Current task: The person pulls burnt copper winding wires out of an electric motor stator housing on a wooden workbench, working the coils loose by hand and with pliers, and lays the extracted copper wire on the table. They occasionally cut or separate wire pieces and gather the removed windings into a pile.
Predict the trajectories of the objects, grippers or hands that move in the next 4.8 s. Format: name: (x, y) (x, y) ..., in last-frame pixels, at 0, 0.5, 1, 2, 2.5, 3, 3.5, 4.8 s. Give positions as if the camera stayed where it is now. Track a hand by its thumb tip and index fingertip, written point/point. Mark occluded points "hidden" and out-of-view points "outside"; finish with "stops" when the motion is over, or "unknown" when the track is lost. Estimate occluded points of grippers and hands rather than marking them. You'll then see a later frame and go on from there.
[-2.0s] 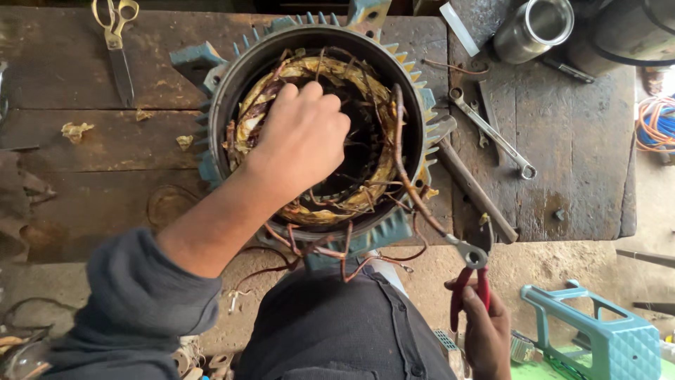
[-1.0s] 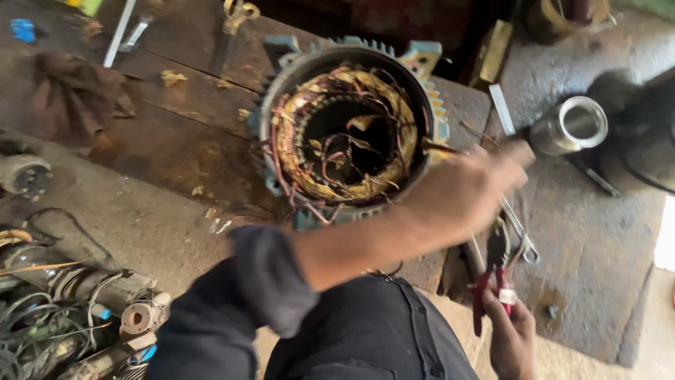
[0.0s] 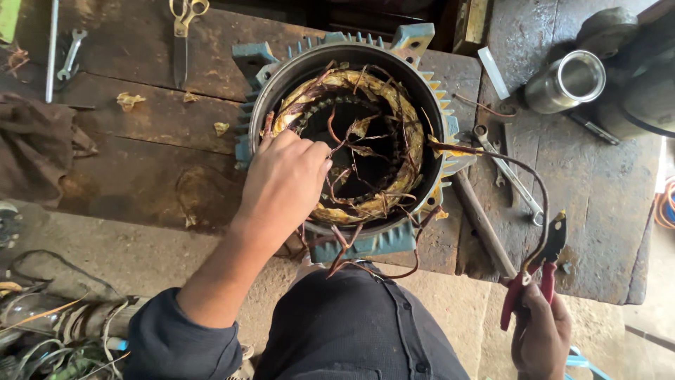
red-handled pliers: (539, 266) (605, 288) (585, 278) (529, 226) (579, 264) (594, 270) (535, 234) (454, 221)
left hand: (329, 161)/(322, 160) (334, 132)/(331, 128) (350, 99)/(349, 84) (380, 147)/(373, 142) (378, 143)/(376, 139) (378, 133)/(380, 118) (352, 176)/(332, 159) (313, 216)/(299, 204)
right hand: (536, 292)/(526, 283) (592, 316)/(577, 321) (580, 309)/(563, 311) (534, 298)/(510, 249) (583, 302)/(540, 288) (584, 301)/(566, 278) (522, 251)/(517, 249) (440, 219)/(459, 220)

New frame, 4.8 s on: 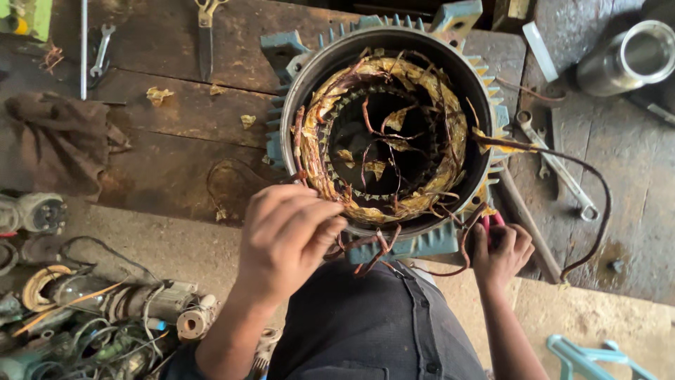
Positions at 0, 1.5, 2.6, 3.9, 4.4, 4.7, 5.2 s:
red-handled pliers: (491, 221) (498, 225) (492, 223) (485, 210) (481, 208) stops
left hand: (347, 219)/(333, 206) (342, 216)/(340, 189) (299, 139)/(299, 127) (354, 170)/(351, 172) (355, 120)/(343, 104) (324, 144)/(309, 123) (304, 131)/(311, 119)
right hand: (476, 218)/(497, 219) (486, 223)/(501, 222) (485, 231)/(493, 232) (474, 216)/(488, 223) (472, 217)/(485, 223) (468, 220)/(484, 221) (467, 221)/(484, 221)

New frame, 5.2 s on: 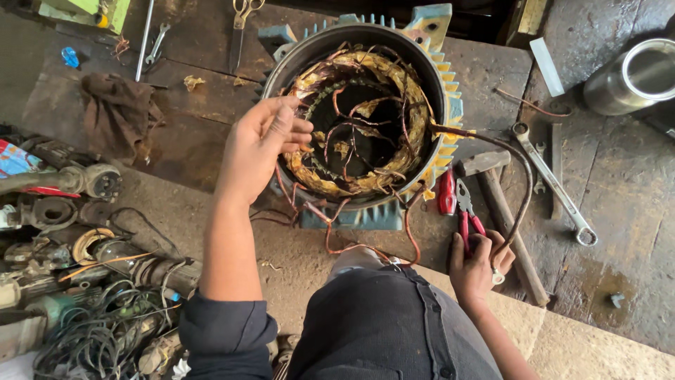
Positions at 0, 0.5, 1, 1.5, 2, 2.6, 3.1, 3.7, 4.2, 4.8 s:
left hand: (285, 110)/(298, 103) (253, 139)/(279, 130) (254, 161)/(276, 159) (237, 155)/(252, 126) (303, 148)/(301, 121) (323, 146)/(317, 148) (327, 153)/(321, 157) (332, 162)/(322, 155) (330, 167)/(326, 163) (320, 143)/(308, 119)
right hand: (456, 228)/(473, 230) (457, 230)/(474, 231) (459, 229)/(474, 232) (462, 224)/(483, 225) (468, 226)/(486, 224) (469, 229)/(486, 228) (469, 233)/(487, 229) (469, 224)/(490, 224) (470, 226)/(489, 227) (464, 229)/(481, 231)

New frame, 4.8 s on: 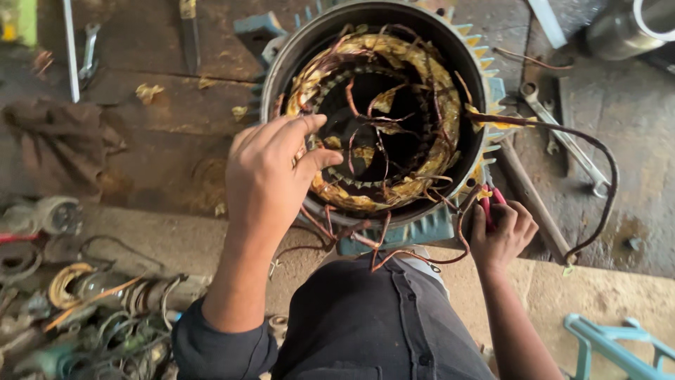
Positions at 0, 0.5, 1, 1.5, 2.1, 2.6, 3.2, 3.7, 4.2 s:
red-handled pliers: (489, 198) (487, 195) (485, 193) (482, 190) (461, 240) stops
brown lead wire with ring terminal: (295, 229) (295, 229) (304, 206) (255, 197) (313, 269) (308, 280) (287, 259) (322, 240) (283, 256)
left hand: (337, 153)/(316, 126) (331, 252)/(296, 222) (309, 245)/(280, 241) (243, 238)/(259, 231) (267, 309)/(274, 293) (257, 318)/(264, 292) (226, 270)/(224, 256) (186, 202)/(171, 169) (203, 204)/(209, 178)
right hand: (477, 202)/(496, 202) (474, 202)/(494, 196) (476, 217)/(487, 198) (475, 219)/(486, 198) (459, 282)/(466, 266) (341, 265)/(352, 233) (350, 262)/(359, 258) (352, 256)/(363, 254) (348, 257)/(359, 255)

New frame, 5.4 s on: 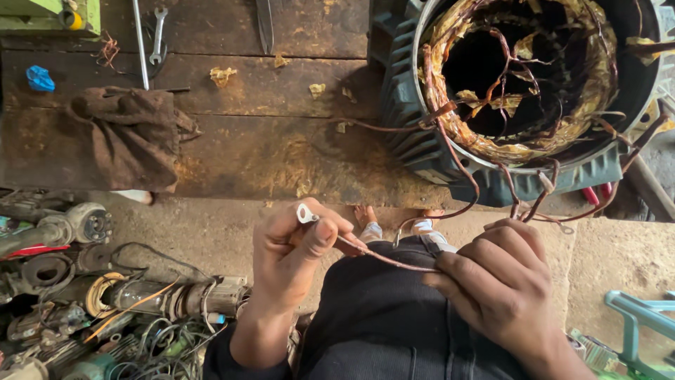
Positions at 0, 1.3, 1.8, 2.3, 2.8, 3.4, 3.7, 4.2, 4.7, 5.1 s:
bare metal cutting pliers: hidden hidden hidden hidden (280, 94) (280, 94) (284, 85) (308, 102) outside outside
brown lead wire with ring terminal: (390, 261) (386, 251) (399, 265) (379, 287) (379, 286) (392, 211) stops
left hand: (327, 227)/(342, 230) (298, 220)/(359, 185) (352, 297)/(355, 253) (368, 329)/(362, 265) (374, 328)/(364, 261) (282, 141)/(278, 138) (313, 100)/(279, 99) (273, 132)/(287, 121) (621, 256)/(612, 235) outside
right hand: (422, 276)/(445, 260) (418, 269)/(438, 260) (418, 274)/(435, 265) (428, 279)/(440, 271) (425, 275)/(438, 271) (491, 260)/(510, 238) (504, 274)/(519, 254) (521, 279)/(562, 259) (592, 249)/(615, 209) outside

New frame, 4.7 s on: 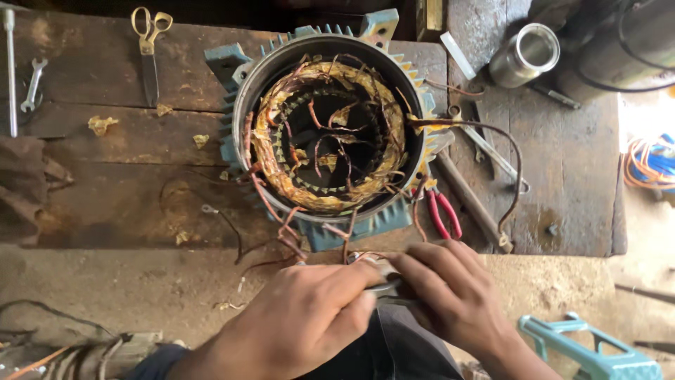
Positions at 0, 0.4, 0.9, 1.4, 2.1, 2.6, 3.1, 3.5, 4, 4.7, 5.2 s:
bare metal cutting pliers: (388, 283) (573, 210) (494, 90) (413, 108) (414, 108) (421, 98) (421, 95) (421, 93) (424, 95) (412, 97) (420, 90)
lead wire with yellow insulation scrap: (503, 133) (503, 133) (503, 133) (489, 144) (495, 148) (493, 145) (496, 143) (500, 144) (493, 146) (479, 150) (513, 204)
blue motor stator housing: (327, 132) (327, 132) (327, 132) (327, 132) (327, 132) (327, 132) (327, 132) (327, 132) (336, 135) (350, 132) (350, 132)
left hand: (373, 299)/(378, 279) (496, 197)/(484, 129) (503, 157)/(505, 145) (516, 178)/(511, 167) (519, 182)/(516, 172) (518, 179)/(517, 171) (515, 180)/(514, 179) (521, 185)/(520, 180) (518, 178)/(520, 172) (510, 188)/(505, 193) (511, 242)/(511, 231)
right hand: (398, 290)/(398, 255) (563, 231)/(547, 220) (516, 114)/(519, 92) (479, 98)/(467, 74) (460, 82)/(459, 68) (459, 47)/(461, 46) (451, 81)/(455, 75) (466, 59)/(470, 51) (476, 57)/(472, 50) (464, 66)/(462, 51) (455, 47)/(449, 43)

